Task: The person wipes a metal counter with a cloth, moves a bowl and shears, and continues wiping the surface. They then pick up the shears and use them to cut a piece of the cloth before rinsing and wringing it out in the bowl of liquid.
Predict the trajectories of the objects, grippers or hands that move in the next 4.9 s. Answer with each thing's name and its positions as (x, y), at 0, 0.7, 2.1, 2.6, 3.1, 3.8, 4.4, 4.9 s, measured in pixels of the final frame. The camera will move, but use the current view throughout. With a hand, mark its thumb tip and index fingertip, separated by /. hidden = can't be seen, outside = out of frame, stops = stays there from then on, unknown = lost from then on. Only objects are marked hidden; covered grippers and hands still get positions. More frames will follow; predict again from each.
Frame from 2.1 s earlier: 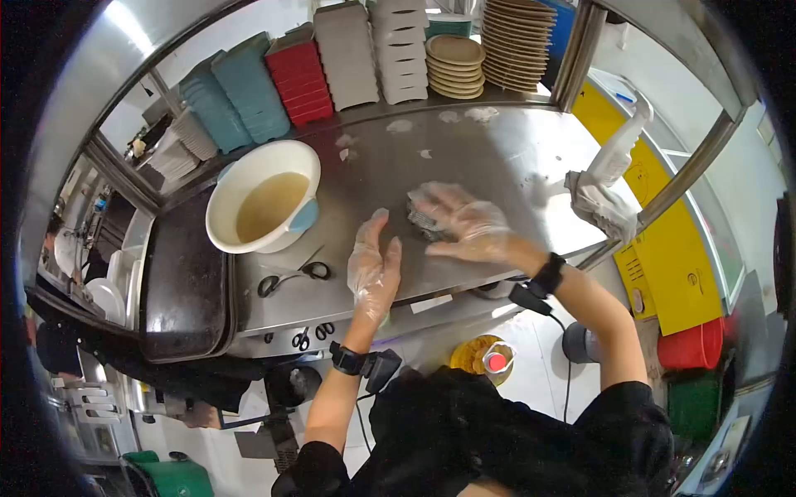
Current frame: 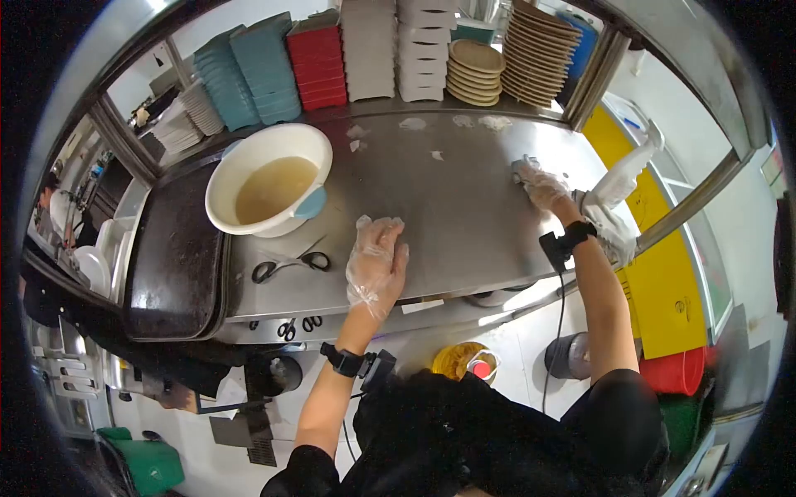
gray-green wiping cloth: (526, 170) (522, 152) (476, 122) (487, 120) (510, 124) (403, 130) (371, 168) (339, 180)
left hand: (401, 248)/(401, 226) (402, 247)/(398, 230) (405, 245)/(397, 225) (403, 246)/(397, 224) (403, 245)/(395, 224) (400, 245)/(394, 227) (382, 244)/(379, 222) (297, 264)/(294, 241)
right hand: (533, 179)/(524, 156) (526, 162)/(517, 143) (509, 115)/(489, 107) (509, 115)/(488, 111) (519, 133)/(507, 121) (432, 137)/(408, 127) (406, 176)/(378, 158) (295, 193)/(297, 184)

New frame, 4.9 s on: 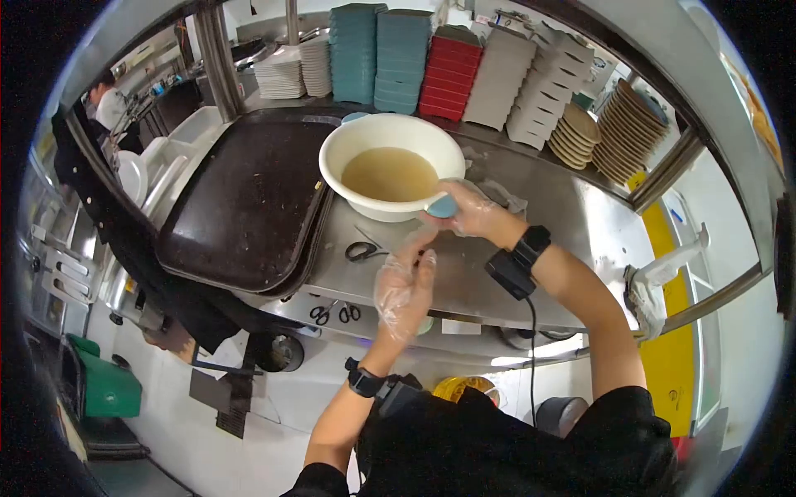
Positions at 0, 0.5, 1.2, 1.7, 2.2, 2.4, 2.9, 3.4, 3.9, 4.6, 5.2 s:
gray-green wiping cloth: (502, 199) (513, 207) (525, 216) (462, 203) (390, 202) (389, 206) (374, 190) (462, 271) (438, 286) (455, 302) (405, 211)
white bowl with blue handles: (392, 166) (469, 156) (620, 230) stops
black-handled kitchen shears: (371, 248) (371, 248) (371, 248) (371, 248) (397, 252) (385, 251) (525, 258) (583, 263) stops
left hand: (432, 258)/(434, 235) (408, 246)/(412, 226) (517, 227)/(520, 196) (446, 205)/(451, 200) (370, 196)/(380, 192) (372, 212)/(385, 200) (385, 207)/(387, 185) (446, 276)/(459, 250) (431, 293)/(437, 261) (435, 303)/(448, 274) (413, 223)/(415, 204)
right hand: (431, 190)/(427, 181) (505, 199)/(510, 190) (622, 268)/(633, 256) (633, 271)/(609, 273) (452, 277)/(453, 254) (420, 274)/(428, 262) (546, 278)/(553, 276) (525, 272)/(531, 257) (521, 278)/(527, 263) (540, 274)/(544, 261) (544, 277)/(547, 265)

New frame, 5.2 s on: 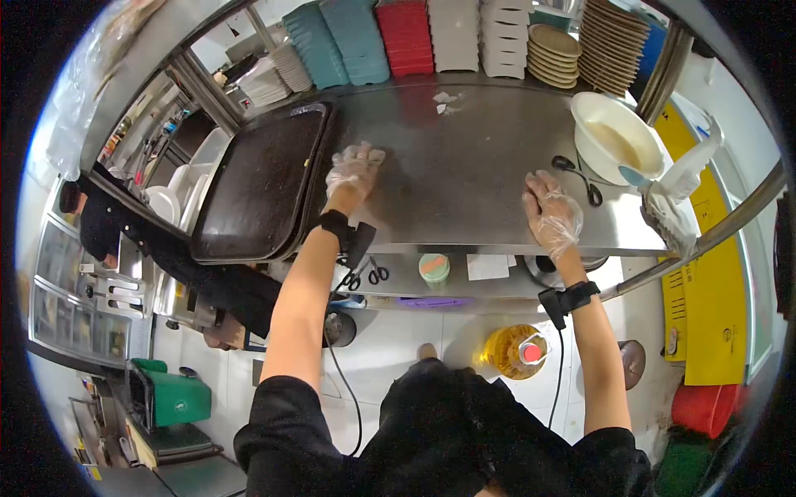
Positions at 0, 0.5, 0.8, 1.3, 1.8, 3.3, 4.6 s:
gray-green wiping cloth: (361, 159) (500, 173) (411, 141) (430, 130) (433, 128) (387, 100) (500, 118)
left hand: (387, 171)/(390, 155) (511, 190)/(512, 170) (421, 150)/(429, 142) (438, 141)/(443, 134) (435, 135)/(447, 121) (400, 106)/(404, 105) (479, 124)/(510, 122)

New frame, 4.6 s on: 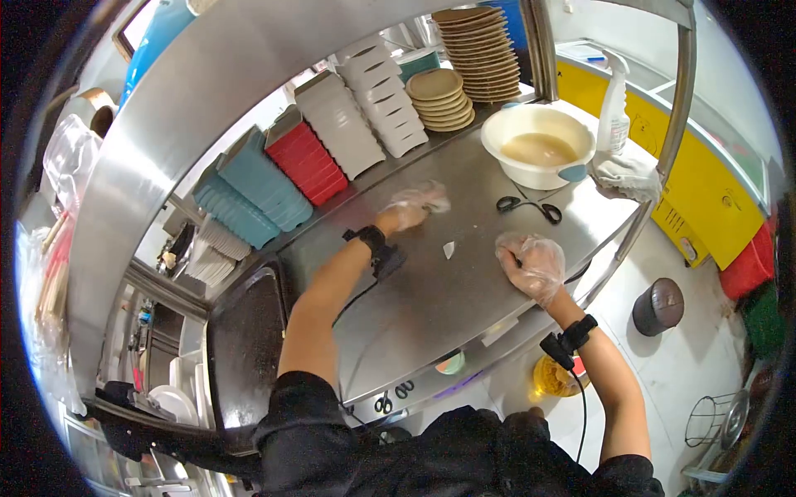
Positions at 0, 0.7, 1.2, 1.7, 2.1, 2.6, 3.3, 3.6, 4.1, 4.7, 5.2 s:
gray-green wiping cloth: (428, 198) (385, 208) (383, 219) (393, 200) (322, 226) (430, 167) (391, 186) (432, 171) (429, 169) (446, 227) (435, 224)
left hand: (413, 215)/(438, 195) (382, 216)/(400, 199) (385, 233)/(405, 214) (392, 206)/(405, 192) (330, 223)/(337, 215) (425, 174)/(434, 161) (392, 193)/(406, 179) (421, 184)/(433, 171) (428, 182)/(434, 176) (433, 247)/(453, 217) (512, 213)/(501, 207)
right hand: (505, 254)/(504, 247) (504, 253)/(503, 245) (539, 240)/(533, 224) (511, 256)/(503, 235) (507, 258)/(503, 228) (461, 246)/(467, 196) (462, 243)/(458, 193) (461, 242)/(460, 195) (460, 244)/(459, 194) (544, 240)/(536, 223) (555, 224)/(564, 213)

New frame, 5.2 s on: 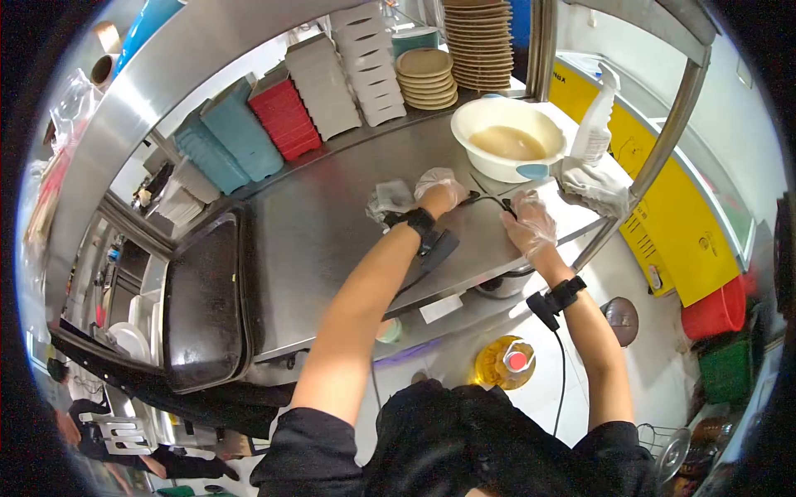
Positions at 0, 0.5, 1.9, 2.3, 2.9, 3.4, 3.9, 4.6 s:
black-handled kitchen shears: (489, 198) (486, 213) (416, 172) (423, 144) (414, 152) (419, 152) stops
left hand: (465, 197)/(456, 190) (460, 230)/(457, 224) (395, 258)/(397, 242) (396, 261)/(398, 245) (396, 259)/(397, 244) (397, 261)/(398, 244) (396, 212)/(387, 182) (398, 207)/(397, 183)
right hand: (505, 216)/(517, 208) (498, 222)/(509, 223) (423, 168)/(420, 167) (424, 148)/(423, 144) (422, 159)/(422, 159) (424, 161)/(425, 158) (428, 163)/(430, 162) (429, 166)/(428, 162)

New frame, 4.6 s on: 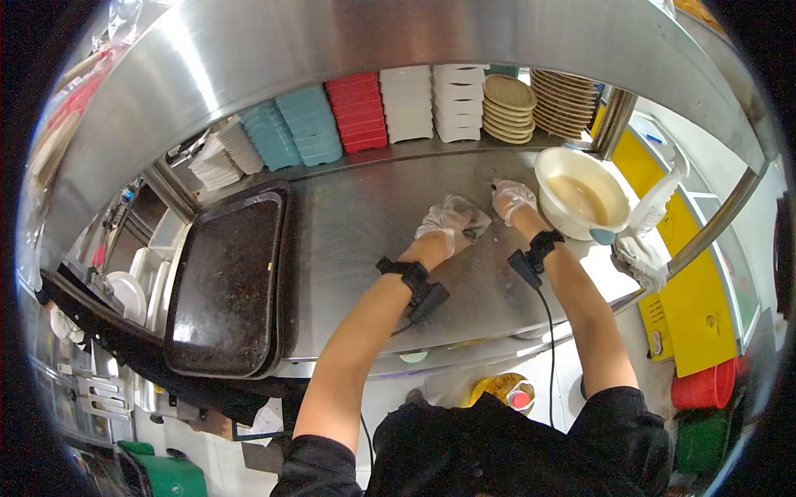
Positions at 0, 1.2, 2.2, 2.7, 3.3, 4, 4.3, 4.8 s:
gray-green wiping cloth: (463, 219) (353, 204) (386, 280) (385, 279) (384, 281) (383, 270) (450, 255) (426, 293)
white bowl with blue handles: (581, 194) (581, 194) (580, 194) (552, 186) (385, 192) (354, 203) stops
black-handled kitchen shears: (495, 186) (430, 245) (335, 276) stops
left hand: (468, 237)/(471, 212) (347, 214)/(342, 203) (379, 308)/(380, 288) (382, 311)/(381, 288) (381, 313)/(381, 287) (368, 281)/(366, 257) (436, 255)/(432, 236) (397, 284)/(390, 261)
right hand: (501, 201)/(500, 196) (445, 262)/(452, 258) (611, 217)/(597, 227) (581, 228)/(585, 210) (426, 202)/(427, 203) (421, 239)/(418, 243) (469, 264)/(463, 244) (629, 268)/(637, 241)

